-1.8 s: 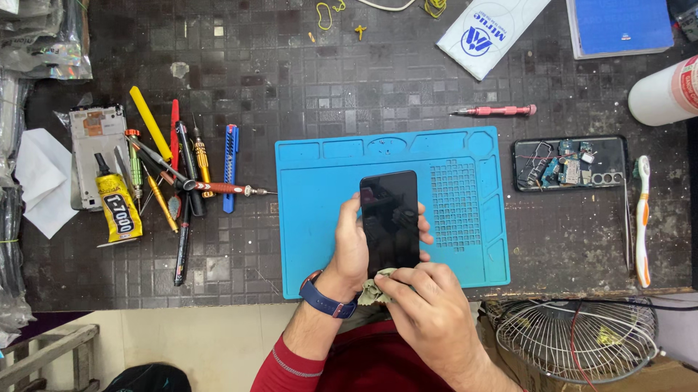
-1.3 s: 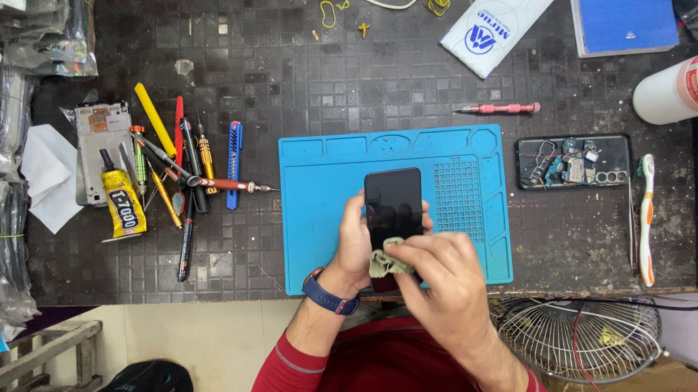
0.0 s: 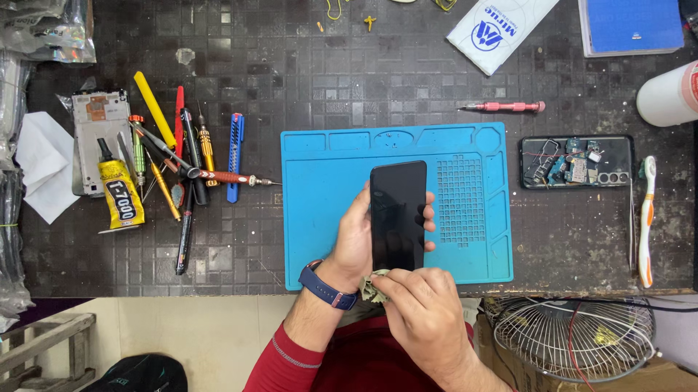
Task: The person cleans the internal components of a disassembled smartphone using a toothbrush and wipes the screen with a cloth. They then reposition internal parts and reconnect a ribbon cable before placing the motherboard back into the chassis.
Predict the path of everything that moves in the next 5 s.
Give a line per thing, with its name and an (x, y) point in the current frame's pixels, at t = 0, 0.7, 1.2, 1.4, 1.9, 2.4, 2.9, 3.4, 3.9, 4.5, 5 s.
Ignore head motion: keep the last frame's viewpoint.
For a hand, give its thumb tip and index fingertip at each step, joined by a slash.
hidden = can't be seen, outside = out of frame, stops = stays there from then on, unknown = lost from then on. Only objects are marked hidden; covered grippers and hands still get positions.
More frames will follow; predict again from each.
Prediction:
small olive-green cloth: (374, 289) (423, 218) (402, 189) (394, 229) (386, 287) (421, 249) (429, 187) (417, 227) (414, 266) (412, 301) (450, 270)
left hand: (367, 178)/(427, 194) (366, 175)/(426, 185) (366, 178)/(416, 181) (362, 177)/(425, 190) (356, 177)/(428, 198) (368, 179)/(433, 190) (366, 178)/(428, 185) (363, 179)/(427, 186) (356, 177)/(431, 194) stops
right hand: (387, 291)/(377, 276) (438, 231)/(427, 211) (420, 200)/(410, 183) (411, 239)/(403, 221) (406, 296)/(396, 277) (437, 258)/(428, 240) (449, 196)/(436, 178) (439, 233)/(428, 217) (437, 275)/(425, 255) (431, 305)/(419, 289) (457, 279)/(455, 262)

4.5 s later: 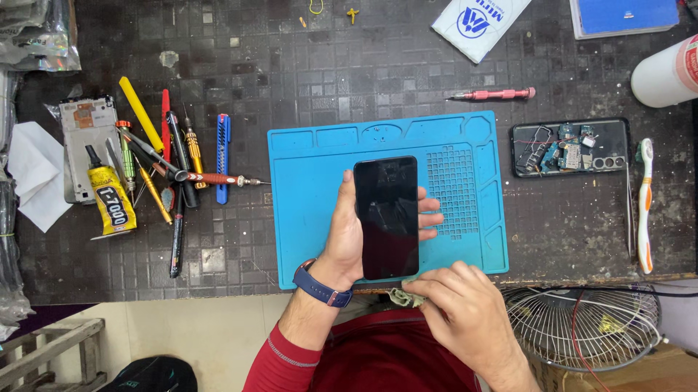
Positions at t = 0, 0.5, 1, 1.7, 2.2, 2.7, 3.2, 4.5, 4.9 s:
small olive-green cloth: (406, 296) (441, 263) (387, 174) (413, 168) (437, 170) (362, 281) (366, 286) (377, 270) (374, 245)
left hand: (344, 172)/(422, 188) (343, 169)/(421, 186) (358, 176)/(401, 172) (361, 175)/(412, 177) (354, 173)/(423, 183) (344, 169)/(419, 184) (337, 168)/(412, 179) (339, 170)/(412, 182) (342, 170)/(411, 180)
right hand: (425, 299)/(412, 283) (449, 272)/(446, 254) (391, 184)/(394, 168) (412, 176)/(416, 160) (436, 179)/(440, 163) (369, 284)/(372, 266) (372, 293)/(373, 276) (390, 276)/(392, 259) (377, 249)/(380, 231)

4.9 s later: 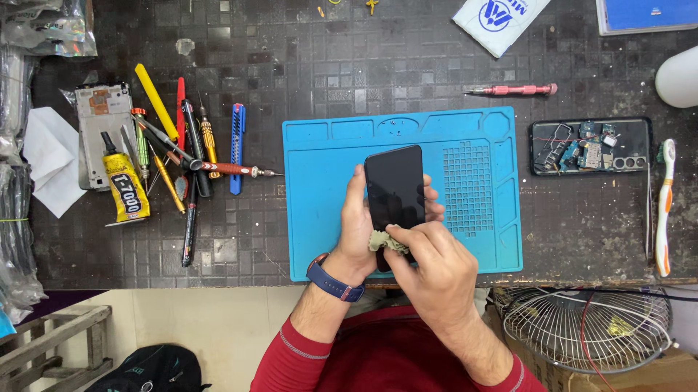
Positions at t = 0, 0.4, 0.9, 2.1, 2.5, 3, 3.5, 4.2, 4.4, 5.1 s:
black smartphone with open back: (396, 207) (395, 208) (395, 212) (400, 216) (401, 218) (401, 218) (401, 218) (399, 223) (392, 212) (428, 233)
small olive-green cloth: (387, 242) (425, 231) (456, 243) (459, 254) (460, 256) (465, 256) (464, 256) (654, 155) (660, 138) (660, 138)
left hand: (356, 166)/(425, 178) (354, 165)/(423, 178) (350, 164)/(424, 177) (358, 167)/(436, 185) (393, 190)/(438, 192) (395, 201)/(437, 192) (393, 196)/(437, 190) (364, 176)/(433, 189) (373, 166)/(426, 176) (460, 246)/(476, 243)
right hand: (389, 246)/(394, 228) (426, 237)/(434, 226) (455, 248)/(462, 239) (460, 254)/(464, 245) (461, 255)/(465, 245) (463, 253)/(468, 244) (460, 250)/(465, 242) (633, 238)/(684, 228) (612, 230)/(650, 224) (500, 226)/(479, 208)

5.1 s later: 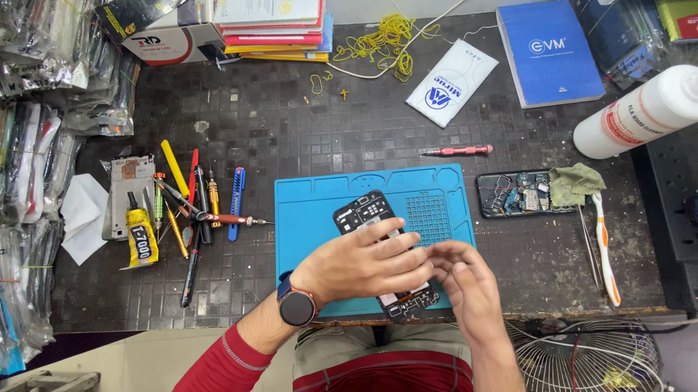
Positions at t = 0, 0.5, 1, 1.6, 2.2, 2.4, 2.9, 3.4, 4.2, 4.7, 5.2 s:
black smartphone with open back: (387, 258) (386, 260) (389, 234) (390, 228) (386, 233) (384, 234) (384, 232) (379, 232) (392, 243) (394, 238) (381, 228)
left hand: (415, 269)/(424, 263) (396, 244)/(416, 261) (373, 178)/(377, 181) (381, 193)/(377, 193) (380, 192)/(369, 203) (379, 188)/(364, 206) (373, 177)/(366, 202) (370, 174)/(359, 202) (378, 241)/(416, 230) (387, 281)/(405, 232) (374, 276)/(390, 204)
right hand: (457, 260)/(439, 246) (398, 243)/(386, 234) (400, 227)/(383, 194) (411, 201)/(390, 185) (412, 204)/(388, 197) (411, 209)/(387, 203) (408, 222)/(391, 216) (403, 209)/(385, 211) (433, 158)/(411, 187) (430, 158)/(411, 184) (428, 176)/(426, 177)

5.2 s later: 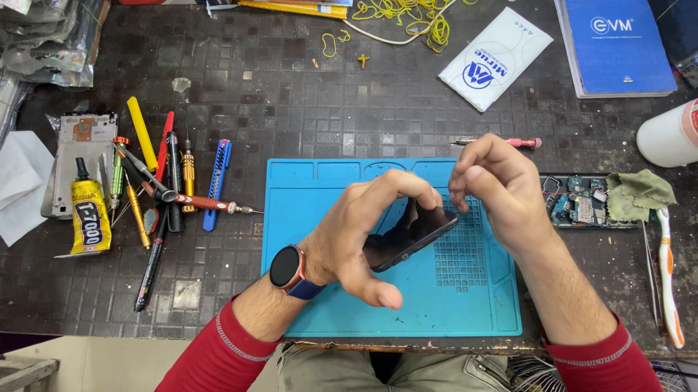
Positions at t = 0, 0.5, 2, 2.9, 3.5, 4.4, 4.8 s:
black smartphone with open back: (412, 236) (407, 216) stops
left hand: (401, 308)/(423, 202) (379, 270)/(414, 183) (353, 169)/(438, 201) (350, 169)/(437, 203) (355, 175)/(439, 208) (351, 196)/(415, 184) (356, 196)/(419, 186)
right hand: (471, 169)/(464, 170) (470, 213)/(441, 210) (465, 307)/(455, 321) (406, 247)/(415, 229) (409, 250)/(419, 242) (405, 281)/(406, 239) (435, 299)/(417, 249)

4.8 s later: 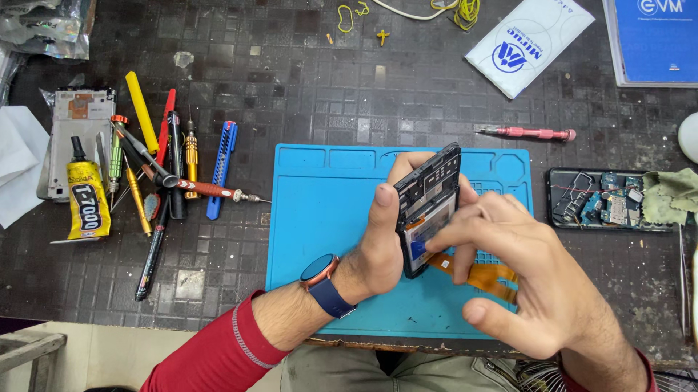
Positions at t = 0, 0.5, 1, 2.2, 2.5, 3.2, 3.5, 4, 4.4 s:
black smartphone with open back: (428, 210) (428, 210) (431, 210) (439, 216) (443, 221) (446, 217) (450, 221) (445, 222) (440, 222)
left hand: (378, 187)/(445, 177) (377, 189)/(447, 172) (381, 192)/(448, 180) (398, 234)/(457, 182) (406, 248)/(476, 189) (431, 230)/(478, 190) (428, 212)/(487, 191) (422, 186)/(480, 189) (422, 181)/(478, 190)
right hand: (461, 306)/(439, 247) (437, 275)/(439, 231) (428, 261)/(441, 253) (421, 276)/(436, 271) (423, 284)/(432, 281) (421, 279)/(437, 283) (426, 279)/(448, 290) (428, 265)/(452, 282) (427, 263)/(452, 282)

